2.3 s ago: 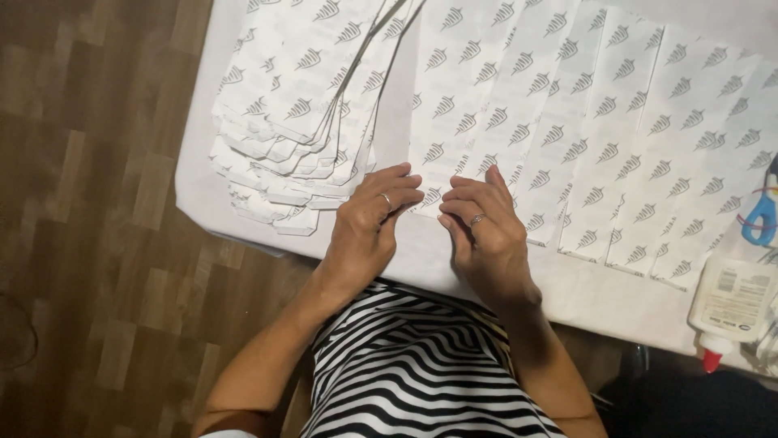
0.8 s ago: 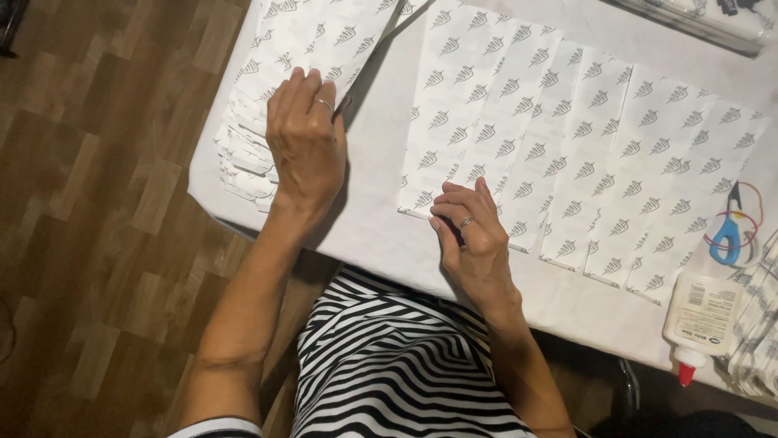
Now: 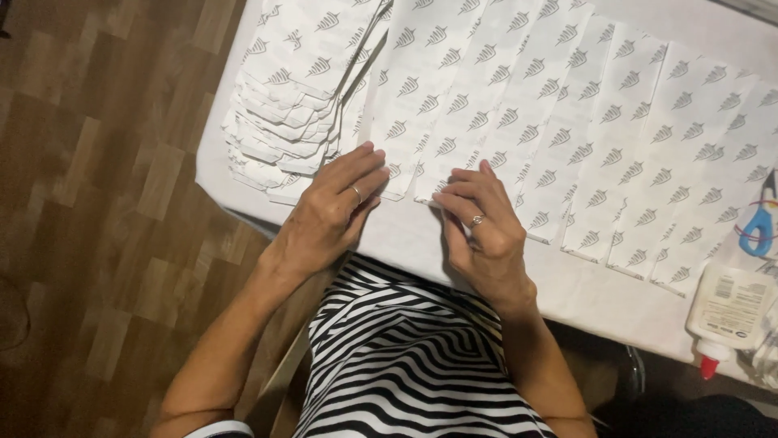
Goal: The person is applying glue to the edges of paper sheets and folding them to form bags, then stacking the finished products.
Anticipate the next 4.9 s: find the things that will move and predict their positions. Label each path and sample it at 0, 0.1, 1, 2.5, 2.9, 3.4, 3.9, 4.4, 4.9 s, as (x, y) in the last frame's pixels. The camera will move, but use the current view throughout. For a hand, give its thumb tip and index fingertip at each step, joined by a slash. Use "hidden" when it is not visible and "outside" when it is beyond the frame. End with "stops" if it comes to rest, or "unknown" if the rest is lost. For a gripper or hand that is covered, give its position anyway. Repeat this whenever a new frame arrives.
white glue bottle with red tip: (725, 309) (725, 309) (725, 309) (747, 292) (732, 325) outside outside (775, 347) (765, 348)
white printed paper bag: (428, 83) (429, 84) (429, 87) (389, 64) stops
left hand: (383, 198)/(388, 173) (380, 198)/(384, 183) (382, 184)/(379, 182) (413, 217)/(439, 206) (689, 277)/(700, 265) (689, 277)/(682, 276) (662, 285)/(661, 272) (653, 300)/(665, 274) (651, 300)/(665, 273)
right hand: (436, 205)/(432, 198) (410, 206)/(409, 200) (388, 189)/(400, 193) (747, 299)/outside (710, 333)/(761, 329) outside outside (756, 339)/outside (748, 341)/outside

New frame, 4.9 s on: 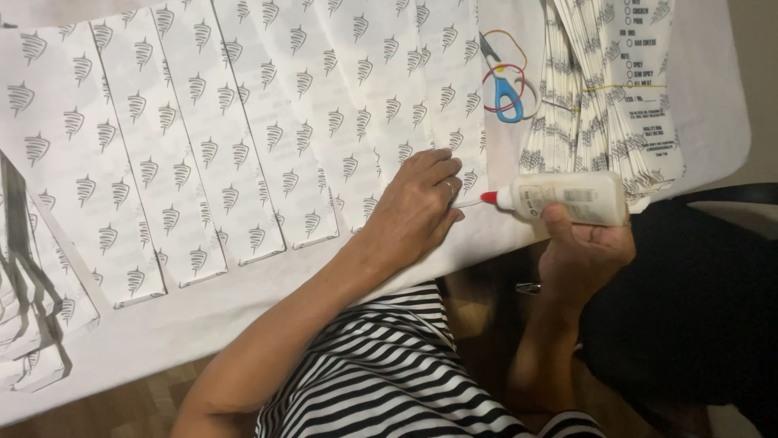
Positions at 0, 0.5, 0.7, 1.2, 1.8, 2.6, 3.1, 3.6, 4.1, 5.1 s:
white glue bottle with red tip: (562, 198) (559, 199) (550, 198) (578, 201) (549, 198) (583, 209) (506, 204) (518, 203) (477, 207) (403, 220)
left hand: (463, 216)/(456, 186) (463, 216)/(455, 187) (463, 216)/(450, 193) (465, 204)/(449, 194) (452, 182)/(454, 181) (438, 179)/(449, 169) (415, 225)/(414, 199) (417, 217)/(414, 198) (407, 201)/(414, 199) (368, 251)/(359, 212)
right hand: (547, 202)/(584, 193) (540, 203)/(575, 192) (543, 204)/(571, 189) (569, 206)/(597, 190) (532, 200)/(566, 190) (573, 209)/(611, 183) (500, 209)/(532, 190) (517, 205)/(548, 188) (478, 217)/(504, 196) (411, 225)/(435, 201)

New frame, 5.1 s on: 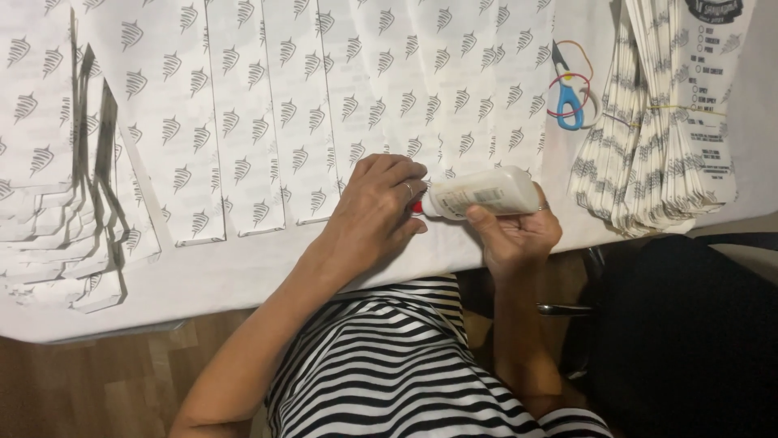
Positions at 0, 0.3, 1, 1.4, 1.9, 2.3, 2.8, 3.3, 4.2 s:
white glue bottle with red tip: (479, 195) (520, 193) (515, 194) (503, 190) (418, 193) (467, 189) (431, 193) (442, 185) (410, 183)
left hand: (424, 228)/(422, 189) (429, 215)/(422, 189) (414, 190)/(422, 190) (366, 199)/(366, 199) (368, 236)/(364, 198) (365, 213)/(365, 197) (360, 199)/(368, 197) (318, 197)/(318, 192) (309, 221)/(306, 201)
right hand: (470, 208)/(498, 189) (501, 205)/(530, 189) (504, 204)/(531, 189) (500, 197)/(532, 174) (411, 209)/(432, 184) (461, 204)/(487, 182) (413, 211)/(436, 185) (435, 196)/(462, 168) (405, 201)/(426, 175)

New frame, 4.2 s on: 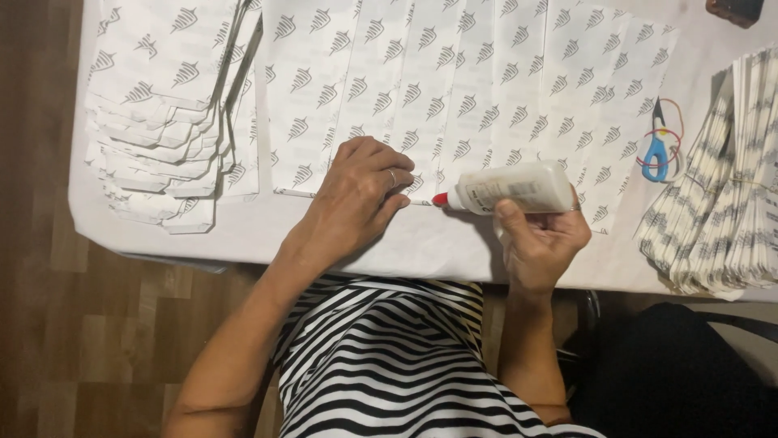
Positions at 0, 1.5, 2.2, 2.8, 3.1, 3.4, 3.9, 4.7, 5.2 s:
white glue bottle with red tip: (509, 190) (383, 179) (401, 180) (441, 178) (384, 174) (315, 169) (335, 170) (354, 171) (588, 224)
left hand: (408, 202)/(410, 181) (351, 216)/(351, 176) (347, 185)/(352, 176) (313, 167)/(323, 163) (295, 180)/(292, 173) (285, 204)/(286, 174) (289, 199)/(289, 172) (264, 173)/(291, 172) (238, 224)/(259, 200)
right hand: (500, 205)/(528, 187) (388, 191)/(409, 170) (409, 196)/(433, 173) (450, 185)/(479, 163) (401, 185)/(425, 161) (349, 182)/(366, 155) (368, 179)/(385, 151) (378, 179)/(399, 153) (588, 220)/(611, 201)

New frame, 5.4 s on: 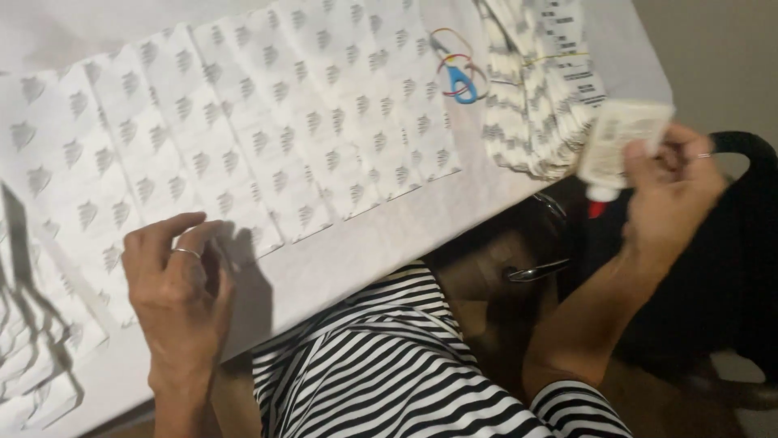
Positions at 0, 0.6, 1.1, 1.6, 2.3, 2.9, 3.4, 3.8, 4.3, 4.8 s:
white glue bottle with red tip: (622, 148) (681, 152) stops
white printed paper bag: (413, 83) (413, 83) (413, 83) (413, 83) (413, 83) (413, 83) (413, 83) (510, 70) (506, 68) (497, 72)
left hand: (209, 239)/(213, 225) (466, 169)/(474, 152) (471, 173)/(477, 160) (475, 172)/(470, 168) (473, 175)/(467, 176) (467, 169)/(464, 174) (462, 171)/(465, 162) (480, 171)/(464, 156) (463, 168)/(466, 158) (464, 169)/(465, 159)
right hand: (631, 145)/(657, 128) (751, 144)/outside (508, 170)/(513, 164) (502, 169)/(504, 163) (505, 169)/(504, 169) (501, 163)/(508, 169) (499, 163)/(506, 147) stops

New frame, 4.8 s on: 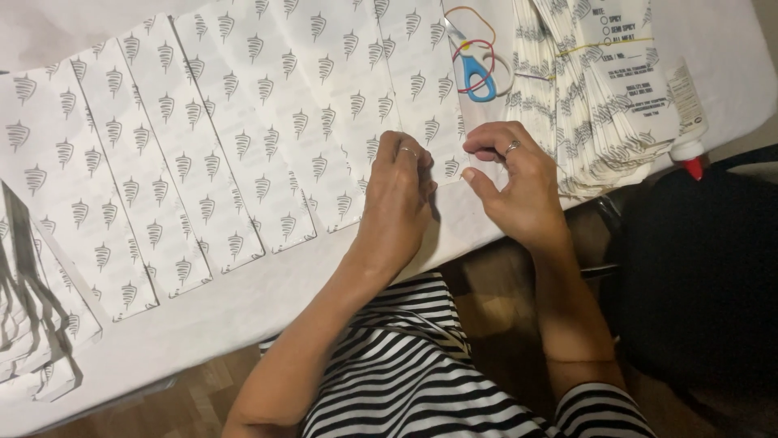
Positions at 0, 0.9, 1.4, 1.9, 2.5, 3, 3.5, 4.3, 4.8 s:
left hand: (430, 180)/(426, 170) (426, 184)/(429, 170) (436, 183)/(429, 173) (396, 203)/(393, 187) (381, 209)/(378, 204) (379, 212)/(376, 207) (385, 209)/(377, 208) (382, 206)/(378, 209) (381, 200)/(380, 207)
right hand: (462, 168)/(466, 148) (464, 161)/(466, 147) (465, 160)/(466, 148) (470, 159)/(469, 145) (404, 203)/(401, 191) (403, 201)/(403, 194) (406, 198)/(406, 193) (407, 194)/(413, 194) (407, 189)/(417, 196)

